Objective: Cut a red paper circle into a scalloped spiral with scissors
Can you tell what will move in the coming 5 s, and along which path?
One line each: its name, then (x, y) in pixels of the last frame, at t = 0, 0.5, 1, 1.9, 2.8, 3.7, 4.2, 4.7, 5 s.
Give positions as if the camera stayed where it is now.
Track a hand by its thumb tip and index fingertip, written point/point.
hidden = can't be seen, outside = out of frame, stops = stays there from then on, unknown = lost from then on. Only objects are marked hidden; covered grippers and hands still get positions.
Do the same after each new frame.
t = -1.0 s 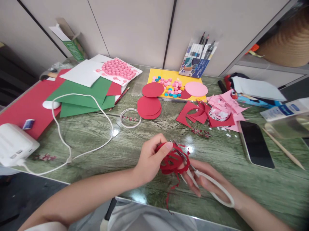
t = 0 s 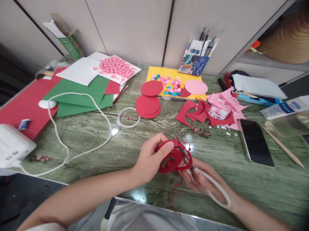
red paper spiral: (174, 157) (175, 157) (171, 159) (157, 168) (149, 177) (170, 160) (171, 162) stops
white-handled scissors: (198, 172) (202, 173) (203, 176) (208, 185) (205, 193) (201, 175) (200, 174) stops
left hand: (175, 142)/(166, 153) (172, 139)/(164, 151) (172, 139)/(167, 149) (173, 150)/(165, 159) (170, 170)/(159, 172) (174, 140)/(165, 151) (176, 142)/(167, 153) stops
right hand: (200, 174)/(189, 181) (203, 177)/(191, 184) (203, 178)/(189, 185) (206, 191)/(187, 189) (197, 206)/(189, 201) (206, 178)/(185, 183) (201, 177)/(190, 184) (197, 176)/(189, 182) (197, 176)/(189, 182)

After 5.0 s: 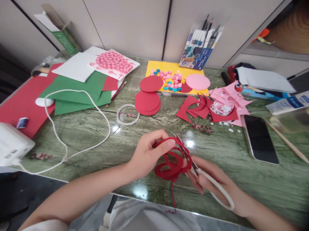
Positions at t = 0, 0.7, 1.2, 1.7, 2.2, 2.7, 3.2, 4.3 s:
red paper spiral: (172, 160) (170, 155) (161, 159) (156, 163) (159, 165) (161, 164) (159, 168) (153, 177)
white-handled scissors: (200, 172) (205, 172) (212, 177) (209, 183) (208, 183) (210, 181) hidden (208, 193)
left hand: (178, 140)/(167, 150) (171, 135)/(166, 146) (172, 141)/(163, 149) (170, 153)/(160, 157) (174, 152)/(162, 157) (174, 149)/(162, 156) (173, 152)/(162, 160) (168, 167)/(156, 170)
right hand: (198, 175)/(189, 181) (204, 176)/(193, 182) (209, 181)/(193, 183) (201, 194)/(191, 188) (200, 191)/(189, 186) (202, 187)/(188, 182) unknown

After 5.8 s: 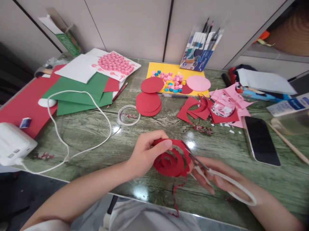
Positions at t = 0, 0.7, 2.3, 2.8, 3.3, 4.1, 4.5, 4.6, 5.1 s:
red paper spiral: (172, 158) (162, 165) (159, 169) (157, 171) (156, 171) (172, 159) (171, 159) (169, 160) (163, 163)
white-handled scissors: (212, 174) (214, 179) (212, 183) hidden hidden (210, 175) (209, 174) (209, 175) (212, 179)
left hand: (174, 141)/(169, 152) (171, 150)/(164, 157) (169, 154)/(161, 161) (167, 158)/(159, 164) (167, 158)/(159, 164) (175, 142)/(171, 152) (175, 142)/(170, 153) (174, 145)/(168, 155) (169, 148)/(160, 154)
right hand: (216, 181)/(190, 178) (212, 189)/(193, 186) (205, 191)/(195, 193) unknown

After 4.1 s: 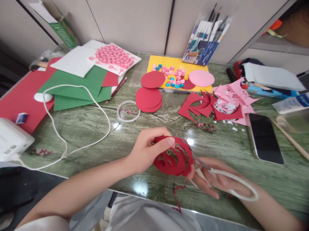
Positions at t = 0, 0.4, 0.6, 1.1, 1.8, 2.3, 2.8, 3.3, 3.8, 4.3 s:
red paper spiral: (173, 157) (172, 157) (170, 158) (164, 161) (160, 168) (161, 169) (165, 160) (175, 157) (179, 157) (180, 157)
white-handled scissors: (213, 174) (212, 173) (212, 175) (214, 178) (209, 182) (210, 182) (211, 176) (214, 173) (208, 170) (208, 171)
left hand: (177, 140)/(172, 150) (176, 140)/(171, 151) (176, 143)/(169, 153) (170, 145)/(160, 152) (168, 151)/(161, 157) (169, 151)/(161, 157) (173, 144)/(165, 153) (178, 139)/(172, 150) stops
right hand: (222, 181)/(190, 180) (217, 180)/(188, 178) (216, 183)/(188, 178) (209, 185)/(192, 181) (198, 188)/(188, 186) (204, 190)/(192, 191) (208, 181)/(187, 179) (216, 179)/(200, 186) (209, 173)/(197, 182) (207, 173)/(195, 182)

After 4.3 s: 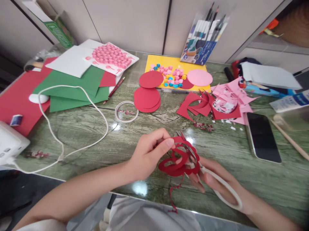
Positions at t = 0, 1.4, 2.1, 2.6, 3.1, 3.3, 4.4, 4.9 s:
red paper spiral: (179, 158) (160, 170) (151, 186) (150, 187) (165, 167) (173, 159) (176, 157) (171, 154)
white-handled scissors: (207, 172) (214, 184) (211, 196) (209, 197) (217, 181) (218, 177) (215, 172) (211, 173)
left hand: (175, 138)/(171, 150) (173, 154)/(161, 162) (166, 175)/(154, 180) (165, 177)/(153, 178) (176, 154)/(168, 161) (179, 144)/(172, 152) (180, 142)/(174, 148) (175, 136)/(164, 145)
right hand: (205, 174)/(194, 183) (209, 193)/(192, 187) (205, 212)/(194, 205) (203, 212)/(192, 205) (213, 195)/(190, 187) (219, 184)/(189, 181) (214, 174)/(191, 166) (216, 176)/(200, 176)

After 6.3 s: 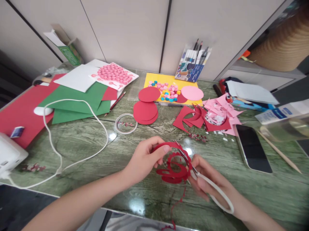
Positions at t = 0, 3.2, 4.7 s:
red paper spiral: (174, 164) (151, 184) (171, 165)
white-handled scissors: (202, 178) (203, 198) (203, 184)
left hand: (171, 145)/(165, 153) (164, 172)/(158, 177) (171, 151)/(164, 162)
right hand: (198, 177)/(194, 176) (195, 202)/(201, 203) (208, 187)/(191, 183)

